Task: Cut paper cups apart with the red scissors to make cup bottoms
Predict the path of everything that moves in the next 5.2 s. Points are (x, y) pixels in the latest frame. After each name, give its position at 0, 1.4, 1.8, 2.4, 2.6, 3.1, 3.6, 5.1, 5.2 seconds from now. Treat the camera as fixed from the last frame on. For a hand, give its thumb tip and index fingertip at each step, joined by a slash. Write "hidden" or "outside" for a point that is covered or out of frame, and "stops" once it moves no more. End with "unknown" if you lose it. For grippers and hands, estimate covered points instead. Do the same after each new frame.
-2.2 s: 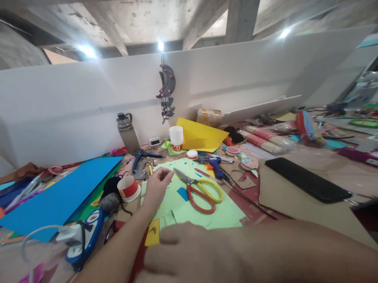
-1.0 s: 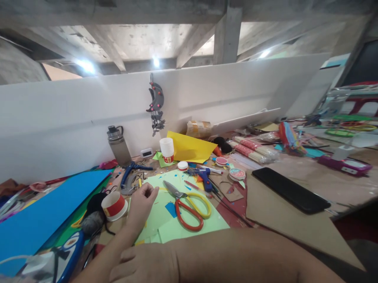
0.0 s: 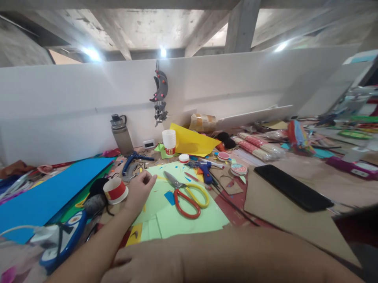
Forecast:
scissors with red and yellow handles: (185, 193) (175, 174) (163, 196) (160, 208) (161, 213) (161, 213) (161, 213) (157, 178) (156, 176)
white paper cup bottom with red edge: (184, 158) (184, 158) (184, 158) (184, 158) (184, 158) (182, 159) (177, 151) (126, 159) (126, 158)
left hand: (156, 176)/(149, 184) (145, 169)/(149, 172) unknown
right hand: outside (181, 180)/(178, 168) (177, 200)/(165, 186) (170, 209)/(164, 199) (171, 181)/(171, 186) (177, 158)/(183, 157) (169, 157)/(173, 154) unknown

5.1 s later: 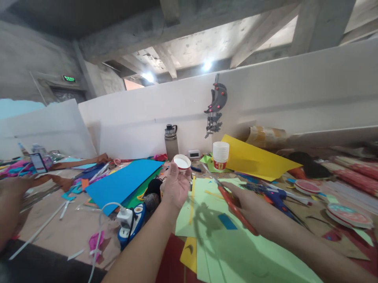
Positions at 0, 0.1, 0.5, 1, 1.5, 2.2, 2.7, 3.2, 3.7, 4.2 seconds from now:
scissors with red and yellow handles: (232, 191) (232, 188) (231, 196) (226, 199) (225, 198) (225, 197) (226, 197) (226, 195) stops
white paper cup bottom with red edge: (182, 162) (182, 161) (191, 165) (194, 168) (196, 170) (195, 169) (193, 167) (191, 164) (196, 166) (192, 163)
left hand: (176, 160)/(176, 154) (179, 161)/(176, 154) (196, 172)/(182, 159) (201, 175)/(185, 164) (204, 177)/(187, 166) (203, 176)/(186, 165) (201, 175)/(186, 163) (197, 173)/(185, 159) (200, 174)/(191, 160) (190, 169)/(186, 158)

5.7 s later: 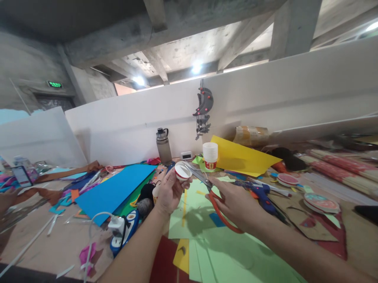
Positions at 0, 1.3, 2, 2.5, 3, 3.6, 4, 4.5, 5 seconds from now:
left hand: (174, 169)/(182, 166) (172, 168)/(179, 164) (171, 169)/(179, 164) (179, 173)/(185, 170) (171, 169)/(183, 168) (178, 175)/(184, 171) (174, 172)/(182, 167) (173, 171)/(183, 172) (167, 166)/(183, 172)
right hand: (211, 193)/(206, 177) (211, 194)/(207, 180) (210, 194)/(207, 183) (211, 193)/(207, 178) (211, 195)/(207, 181) (211, 195)/(207, 181) (210, 195)/(207, 182) (210, 195)/(207, 182) (210, 197)/(206, 185)

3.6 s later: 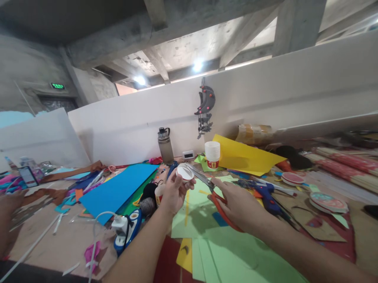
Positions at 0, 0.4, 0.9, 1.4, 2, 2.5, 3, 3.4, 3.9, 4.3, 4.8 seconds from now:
scissors with red and yellow handles: (214, 193) (215, 195) (214, 194) (214, 197) (214, 199) (218, 194) (219, 196) (220, 192) (225, 184) (222, 189) (219, 193)
white paper cup bottom with red edge: (185, 172) (183, 172) (185, 174) (180, 173) (179, 176) (186, 173) (188, 171) (188, 172) (207, 187) (211, 193) (187, 172)
left hand: (180, 174)/(186, 170) (176, 172)/(183, 166) (175, 170)/(185, 171) (169, 165)/(185, 171) (169, 165)/(185, 175) (178, 169)/(185, 164) (183, 170)/(186, 167) (195, 179)/(184, 167) (216, 200)/(205, 178) (207, 185)/(213, 182) (179, 169)/(184, 164)

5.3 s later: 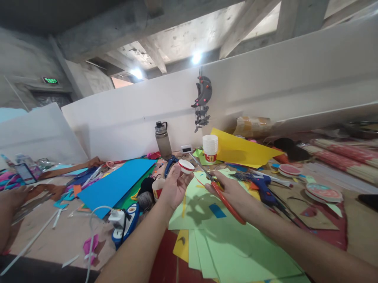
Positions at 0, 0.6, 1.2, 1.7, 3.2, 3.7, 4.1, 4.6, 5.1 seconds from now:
white paper cup bottom with red edge: (186, 166) (184, 165) (185, 171) (190, 177) (187, 173) (188, 173) (187, 171) (185, 166) (190, 170)
left hand: (180, 164)/(183, 163) (187, 170)/(178, 161) (192, 176)/(180, 164) (199, 182)/(184, 171) (197, 178)/(181, 168) (197, 178)/(184, 167) (196, 178)/(184, 165) (188, 174)/(184, 162) (195, 179)/(189, 163)
right hand: (207, 185)/(205, 174) (206, 185)/(205, 173) (206, 189)/(207, 181) (207, 191)/(209, 182) (207, 189)/(210, 180) (209, 187)/(210, 177) (209, 186)/(211, 179) (210, 181)/(209, 171) (208, 185)/(208, 171)

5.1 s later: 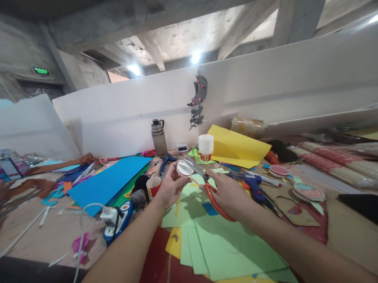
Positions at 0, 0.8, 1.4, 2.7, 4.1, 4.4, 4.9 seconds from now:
white paper cup bottom with red edge: (185, 168) (182, 165) (183, 165) (181, 168) stops
left hand: (190, 178)/(185, 162) (182, 171)/(181, 160) (179, 168)/(182, 161) (174, 164)/(181, 162) (174, 164)/(180, 161) (171, 162)/(178, 161) (170, 163)/(181, 166)
right hand: (202, 184)/(203, 170) (202, 184)/(204, 176) (201, 185)/(204, 173) (201, 185)/(204, 173) (200, 186)/(204, 179) stops

